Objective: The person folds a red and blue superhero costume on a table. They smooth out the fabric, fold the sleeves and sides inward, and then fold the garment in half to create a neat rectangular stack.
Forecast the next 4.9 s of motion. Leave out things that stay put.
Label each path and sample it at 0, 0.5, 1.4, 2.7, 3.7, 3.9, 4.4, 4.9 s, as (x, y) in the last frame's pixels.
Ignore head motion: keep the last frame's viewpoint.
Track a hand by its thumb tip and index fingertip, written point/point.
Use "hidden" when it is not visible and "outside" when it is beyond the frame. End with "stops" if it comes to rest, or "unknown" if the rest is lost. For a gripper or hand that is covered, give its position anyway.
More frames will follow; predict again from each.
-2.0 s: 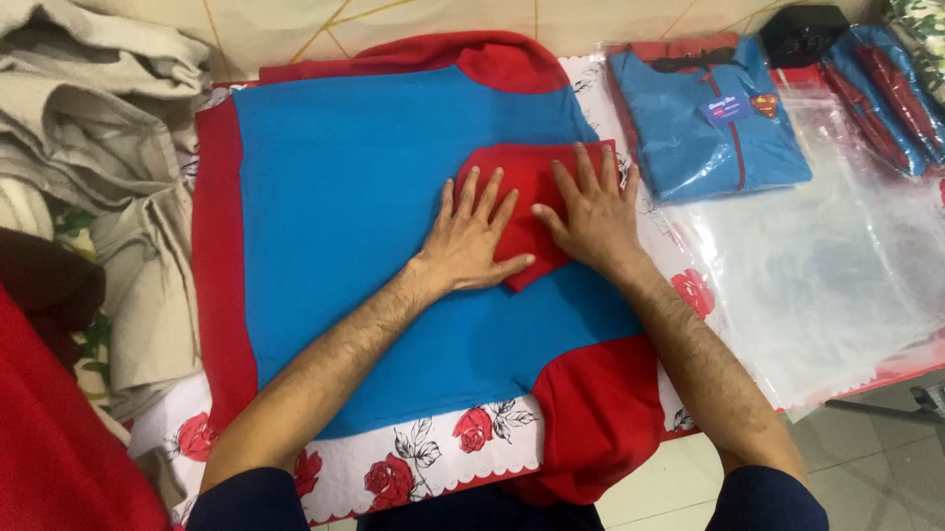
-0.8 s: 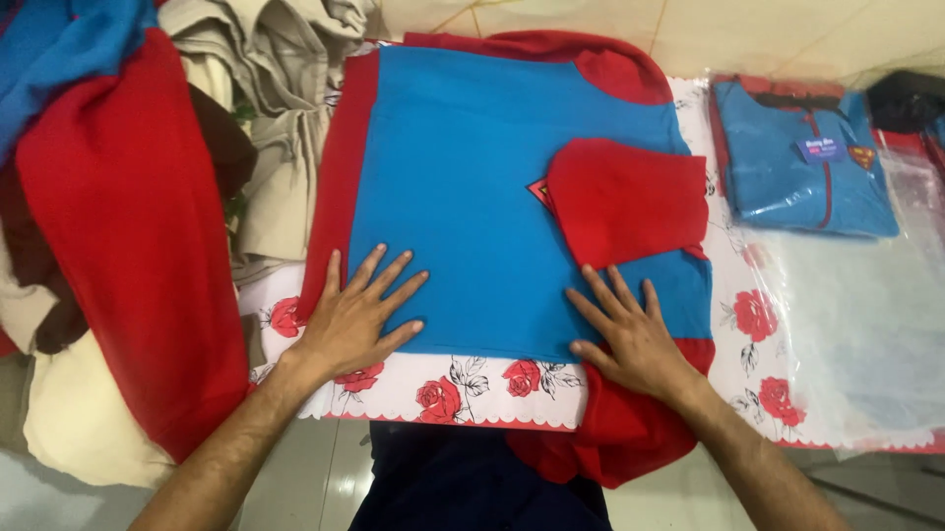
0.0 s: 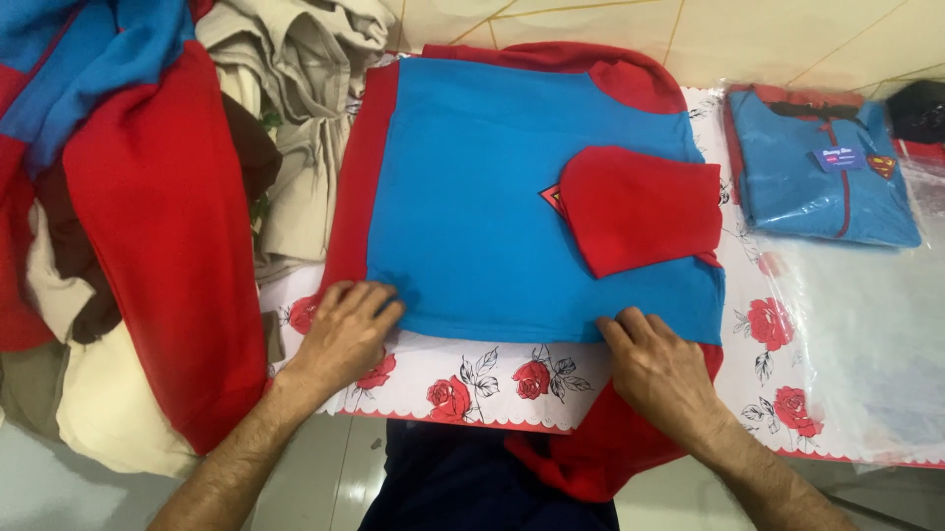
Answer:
red and blue superhero hoodie: (529, 207) (532, 175) (535, 182) (533, 183) (522, 185) stops
left hand: (377, 320)/(404, 304) (385, 214)/(387, 195) (466, 260)/(462, 245) (589, 271)/(603, 248) (587, 269)/(601, 243) (588, 268)/(600, 247) (606, 256)/(598, 253) (587, 213)/(581, 230)
right hand: (628, 340)/(606, 322) (637, 227)/(621, 228) (706, 291)/(727, 322) (717, 281)/(698, 253) (718, 272)/(716, 263) (726, 239)/(720, 231) (738, 232)/(746, 221) (722, 221)/(717, 229)

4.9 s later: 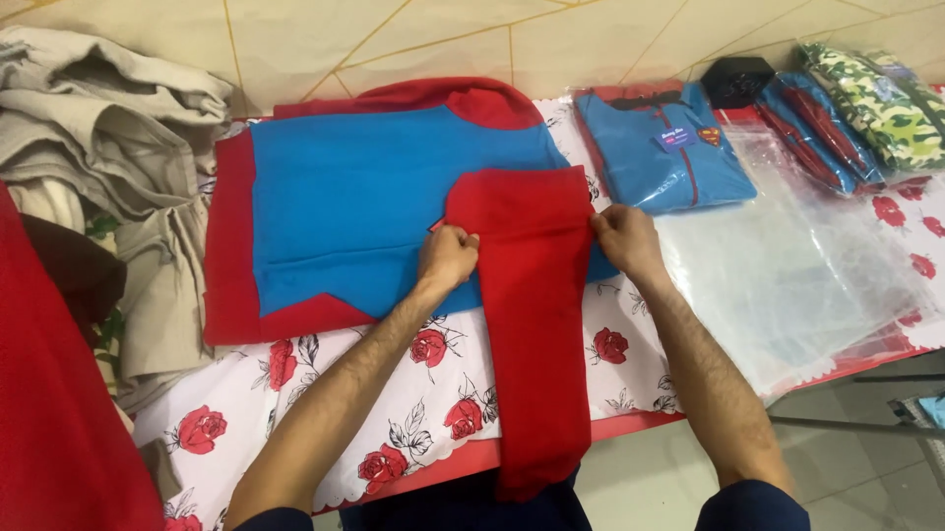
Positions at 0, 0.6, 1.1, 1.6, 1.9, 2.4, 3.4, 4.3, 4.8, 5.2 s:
left hand: (475, 237)/(474, 255) (529, 274)/(512, 235) (499, 289)/(478, 242) (492, 285)/(485, 252) (498, 271)/(495, 251) (482, 211)/(470, 199) (499, 254)/(479, 216) (490, 175)/(484, 160) (504, 188)/(491, 172) (490, 194)/(467, 168)
right hand: (592, 216)/(591, 223) (520, 270)/(524, 230) (586, 266)/(610, 231) (573, 279)/(581, 274) (578, 259)/(575, 245) (554, 188)/(564, 177) (569, 234)/(586, 211) (549, 157)/(557, 154) (502, 190)/(494, 168) (526, 174)/(537, 163)

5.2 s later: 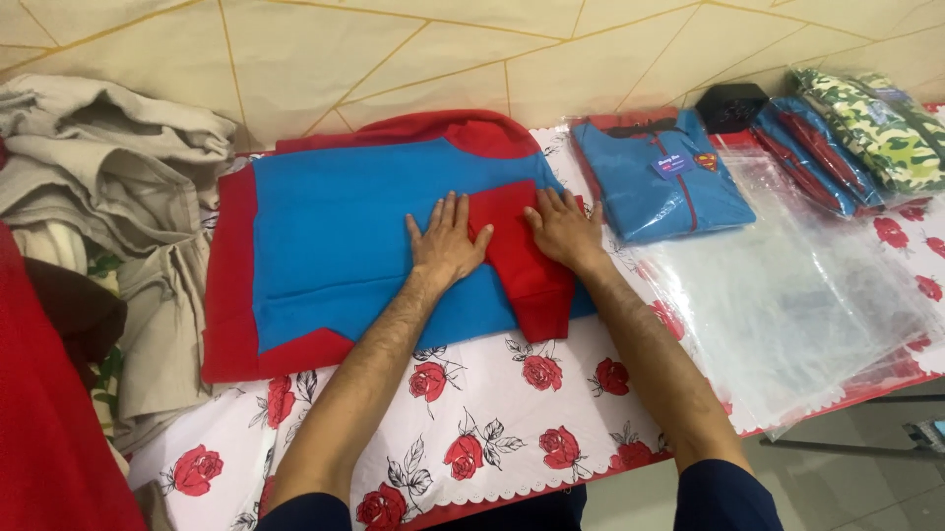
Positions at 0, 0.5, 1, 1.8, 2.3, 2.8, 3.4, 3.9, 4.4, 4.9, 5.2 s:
left hand: (489, 225)/(467, 198) (497, 254)/(495, 225) (471, 170)/(474, 155) (478, 177)/(472, 162) (399, 291)/(394, 277) (313, 307)/(307, 306) (253, 311)/(248, 309) (295, 342)/(274, 311) (299, 351)/(278, 313) (427, 322)/(416, 282) (462, 314)/(443, 268)
right hand: (526, 204)/(537, 192) (546, 234)/(551, 229) (532, 147)/(517, 142) (500, 167)/(510, 153) (464, 277)/(459, 264) (471, 276)/(474, 267) (360, 320)/(356, 300) (293, 362)/(281, 317) (386, 347)/(385, 297) (480, 281)/(476, 256) (471, 270)/(475, 265)

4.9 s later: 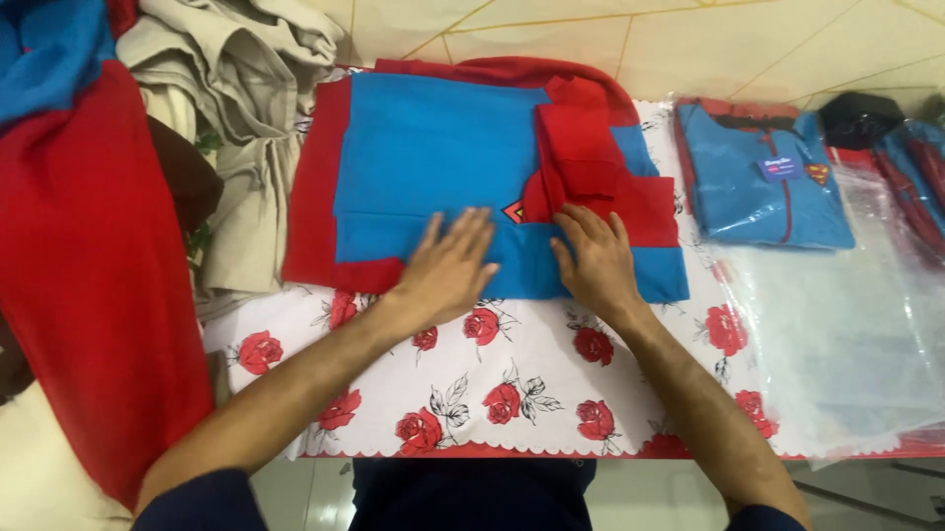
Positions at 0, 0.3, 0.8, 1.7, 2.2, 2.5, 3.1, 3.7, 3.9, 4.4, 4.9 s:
left hand: (495, 268)/(493, 227) (530, 269)/(519, 220) (531, 273)/(533, 231) (547, 244)/(538, 227) (544, 247)/(536, 228) (547, 250)/(537, 229) (577, 271)/(575, 226) (550, 271)/(544, 226) (528, 279)/(522, 233) (447, 254)/(434, 215) (445, 261)/(433, 219)
right hand: (554, 241)/(555, 215) (544, 229)/(549, 225) (533, 256)/(548, 215) (680, 270)/(679, 273) (693, 292)/(688, 302) (688, 303)/(685, 308) (586, 263)/(588, 225) (562, 265)/(576, 218) (533, 271)/(529, 232) (552, 275)/(547, 238) (480, 268)/(485, 221)

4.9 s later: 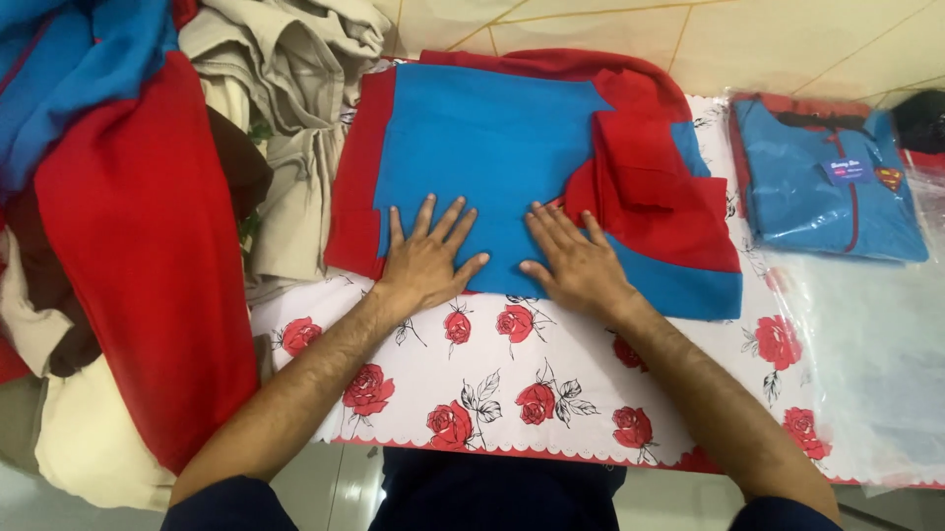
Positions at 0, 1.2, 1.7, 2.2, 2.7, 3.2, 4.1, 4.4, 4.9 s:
red and blue superhero hoodie: (532, 184) (531, 182) (536, 187) (534, 190) (535, 186) (534, 187) (525, 187) (527, 187) (560, 187)
left hand: (483, 256)/(473, 213) (428, 241)/(412, 203) (464, 254)/(461, 216) (593, 265)/(592, 222) (615, 262)/(612, 220) (630, 269)/(623, 224) (660, 227)/(666, 195) (649, 183)/(658, 172) (546, 118)/(572, 107)
right hand: (517, 265)/(525, 217) (508, 286)/(509, 238) (596, 288)/(591, 245) (606, 242)/(610, 225) (625, 237)/(638, 204) (669, 248)/(678, 219) (666, 261)/(683, 232) (666, 259)/(681, 232) (682, 258)/(688, 238)

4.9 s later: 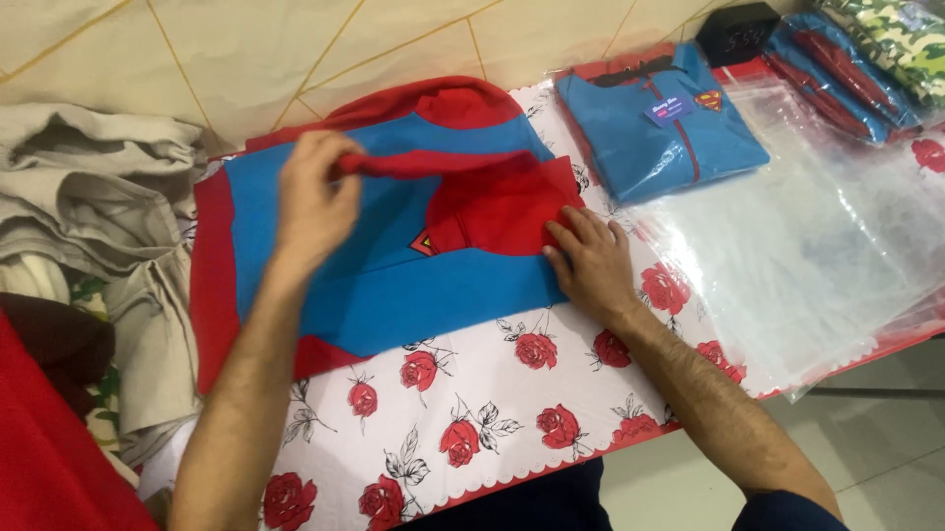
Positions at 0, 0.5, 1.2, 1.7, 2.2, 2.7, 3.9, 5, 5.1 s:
red and blue superhero hoodie: (399, 229) (395, 238) (377, 233) (374, 231) (371, 232) (370, 235) (377, 233) stops
left hand: (351, 174)/(365, 158) (258, 303)/(283, 285) (250, 345)/(271, 321) (251, 352)/(271, 327) (258, 359)/(266, 338) (280, 330)/(273, 304) (405, 293)/(387, 250) (297, 314)/(265, 286) (294, 310)/(258, 281)
right hand: (546, 247)/(546, 225) (578, 237)/(582, 214) (586, 239)/(585, 219) (591, 244)/(580, 226) (590, 241)/(581, 233) (583, 244)/(572, 235) (441, 252)/(433, 223) (340, 329)/(323, 296) (340, 329)/(322, 296)

